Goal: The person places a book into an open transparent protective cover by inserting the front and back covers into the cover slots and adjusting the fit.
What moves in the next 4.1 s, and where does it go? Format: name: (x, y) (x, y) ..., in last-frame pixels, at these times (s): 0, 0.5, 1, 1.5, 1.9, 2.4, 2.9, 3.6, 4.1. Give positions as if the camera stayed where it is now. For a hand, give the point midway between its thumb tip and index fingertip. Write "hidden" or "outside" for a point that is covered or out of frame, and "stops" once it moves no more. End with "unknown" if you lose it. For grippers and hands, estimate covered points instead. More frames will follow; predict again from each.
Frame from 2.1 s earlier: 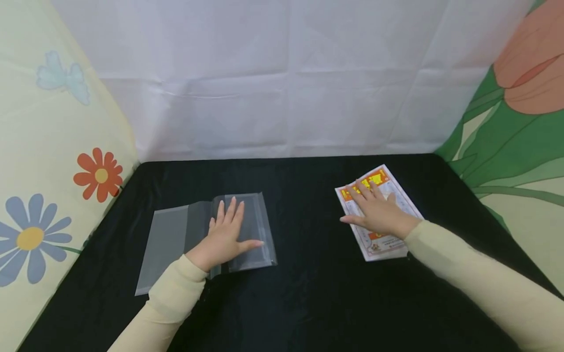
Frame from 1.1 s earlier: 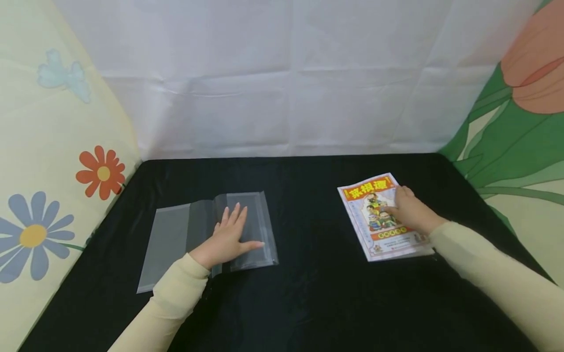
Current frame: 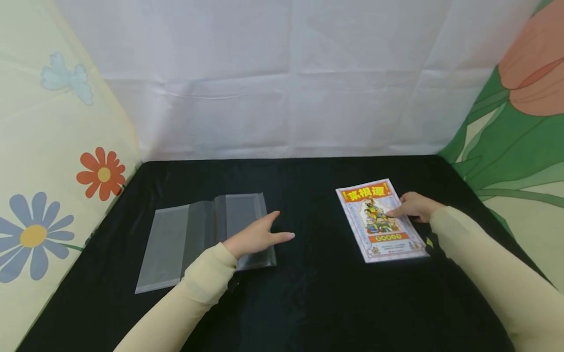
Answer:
colorful illustrated paperback book: (381, 219) (380, 220) (381, 220) (381, 221) (381, 221) (380, 220) (379, 216) (372, 216) (361, 216)
left hand: (296, 223) (320, 227) (338, 234) (360, 235) (371, 234) (374, 233) (378, 232) (358, 227) (346, 227)
right hand: (404, 213) (404, 213) (404, 213) (403, 214) (404, 215) (404, 215) (404, 213) (408, 203) (398, 203)

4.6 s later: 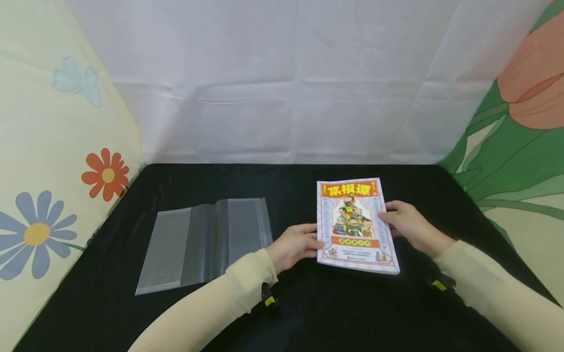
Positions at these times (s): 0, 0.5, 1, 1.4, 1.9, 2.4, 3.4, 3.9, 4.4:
colorful illustrated paperback book: (354, 224) (348, 226) (342, 227) (337, 228) (331, 229) (322, 228) (301, 228) (290, 228) (279, 228)
left hand: (337, 234) (331, 235) (325, 238) (319, 239) (313, 240) (303, 242) (284, 242) (274, 243) (263, 244)
right hand: (392, 211) (386, 212) (381, 213) (374, 213) (368, 214) (357, 214) (336, 213) (327, 213) (316, 214)

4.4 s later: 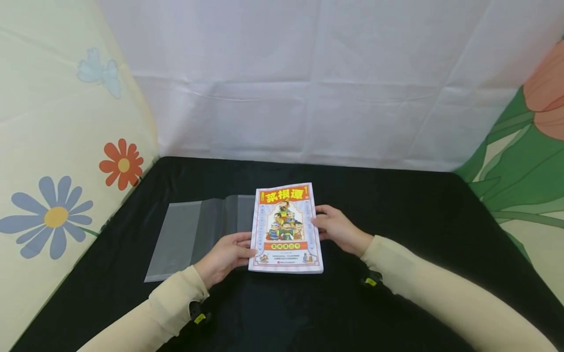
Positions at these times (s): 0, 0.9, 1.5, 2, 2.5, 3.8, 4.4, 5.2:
colorful illustrated paperback book: (285, 227) (266, 226) (261, 230) (255, 230) (250, 231) (243, 232) stops
left hand: (268, 242) (251, 241) (246, 244) (240, 245) (233, 246) (222, 243) (220, 238) (191, 243)
right hand: (322, 215) (303, 218) (295, 224) (290, 225) (286, 225) (281, 228) stops

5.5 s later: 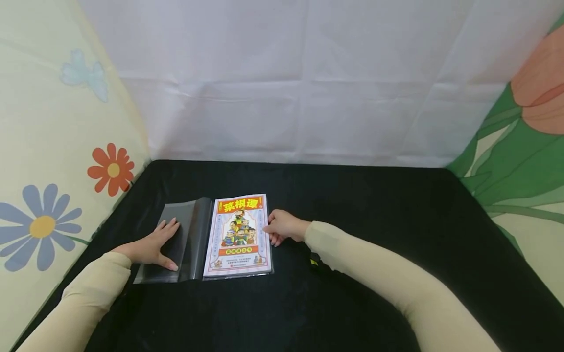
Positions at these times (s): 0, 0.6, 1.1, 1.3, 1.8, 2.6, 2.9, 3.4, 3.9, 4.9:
right hand: (276, 228) (276, 227) (269, 217) (259, 207) (247, 203) (234, 220) (227, 228) (227, 235) (227, 242) (221, 243)

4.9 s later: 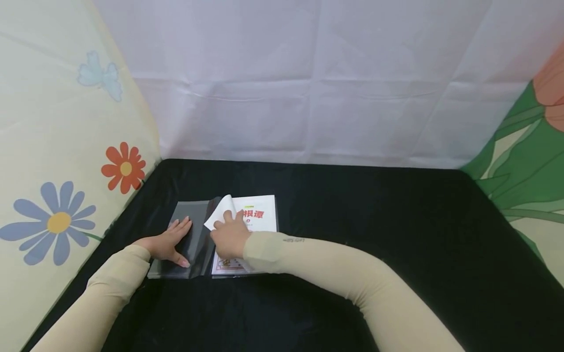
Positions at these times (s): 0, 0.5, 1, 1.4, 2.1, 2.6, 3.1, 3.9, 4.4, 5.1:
right hand: (228, 242) (224, 245) (221, 245) (219, 234) (218, 238) (215, 244) unknown

